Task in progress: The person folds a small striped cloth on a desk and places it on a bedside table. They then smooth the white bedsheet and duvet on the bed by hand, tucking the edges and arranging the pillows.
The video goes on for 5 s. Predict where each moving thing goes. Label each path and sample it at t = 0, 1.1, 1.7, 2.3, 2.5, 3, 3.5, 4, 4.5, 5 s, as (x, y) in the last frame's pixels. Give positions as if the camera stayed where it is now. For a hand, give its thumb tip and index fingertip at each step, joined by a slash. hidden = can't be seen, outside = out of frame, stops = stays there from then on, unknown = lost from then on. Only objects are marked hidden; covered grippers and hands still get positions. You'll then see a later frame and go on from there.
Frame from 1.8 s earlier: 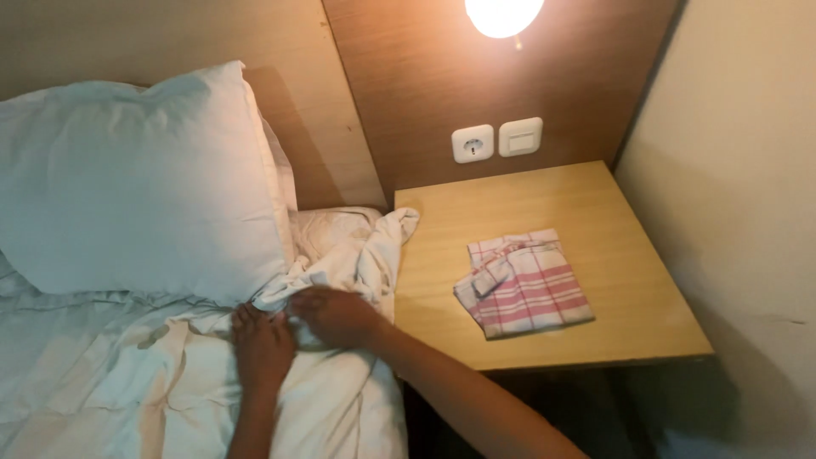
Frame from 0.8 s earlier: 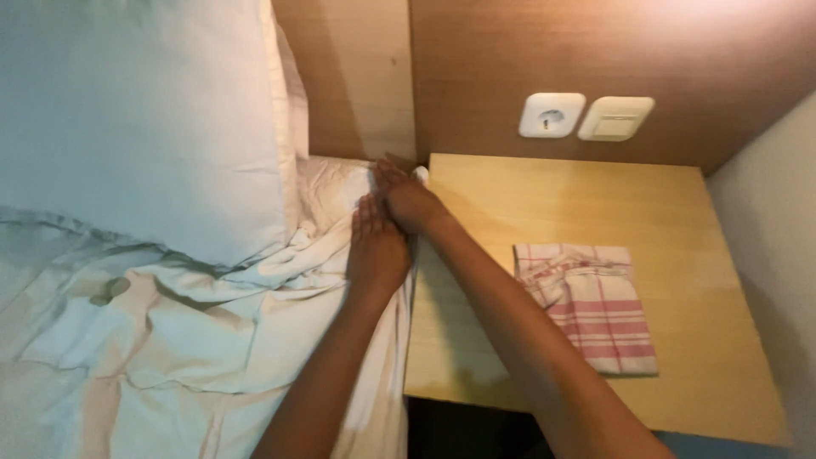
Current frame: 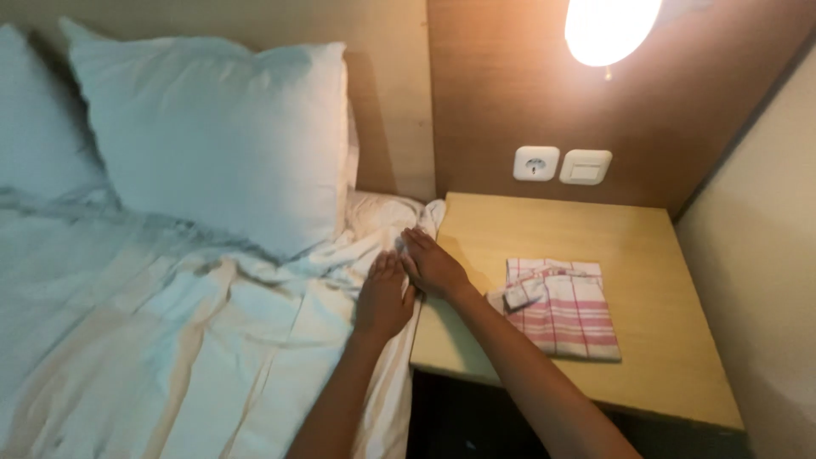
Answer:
white duvet: (166, 338) outside outside outside outside outside outside outside outside outside
left hand: (412, 287)/(398, 256) (306, 407)/(285, 386) (320, 399)/(299, 381) (328, 418)/(295, 400) outside outside outside outside outside outside
right hand: (404, 259)/(404, 233) (318, 365)/(309, 346) (320, 357)/(307, 342) (346, 360)/(332, 354) (333, 363)/(337, 344) outside outside outside outside outside

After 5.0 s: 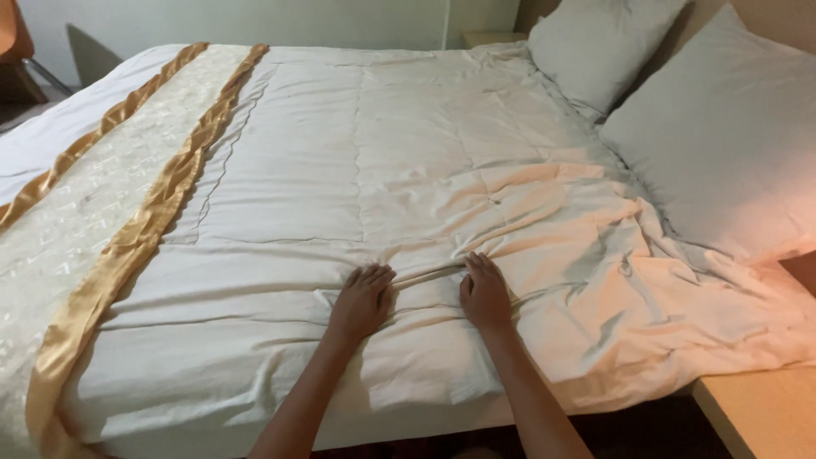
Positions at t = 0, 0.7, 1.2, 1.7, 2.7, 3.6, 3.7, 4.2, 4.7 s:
white duvet: (363, 204) (363, 206) (362, 205) (361, 204) (362, 203) (362, 211) (369, 206) (383, 205) (384, 206)
left hand: (389, 289)/(390, 273) (388, 286)/(391, 272) (388, 287)/(390, 272) (388, 285)/(391, 272) (388, 292)/(391, 277) (435, 295)/(411, 263) (456, 296)/(438, 258) (531, 307)/(506, 261) (527, 308)/(511, 269)
right hand: (468, 275)/(467, 259) (467, 274)/(466, 259) (468, 274)/(465, 258) (468, 272)/(467, 258) (469, 275)/(469, 259) (452, 283)/(468, 252) (473, 279)/(490, 249) (532, 280)/(549, 259) (533, 283)/(548, 261)

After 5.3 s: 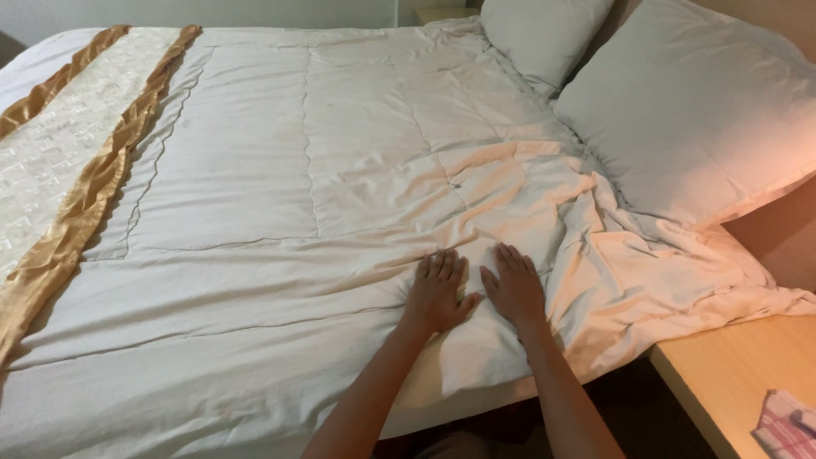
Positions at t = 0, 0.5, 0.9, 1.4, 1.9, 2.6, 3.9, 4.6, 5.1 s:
white duvet: (325, 198) (324, 202) (314, 199) (315, 209) (329, 189) (351, 190) (413, 168) (396, 174) (374, 183)
left hand: (476, 296)/(460, 258) (474, 295)/(457, 259) (466, 297)/(452, 259) (450, 296)/(445, 264) (460, 263)/(447, 231) (465, 262)/(458, 235) (450, 270)/(446, 239) stops
right hand: (484, 270)/(498, 248) (482, 271)/(496, 248) (477, 270)/(488, 248) (479, 279)/(487, 261) (485, 255)/(489, 238) (490, 251)/(491, 232) (483, 267)/(484, 250) stops

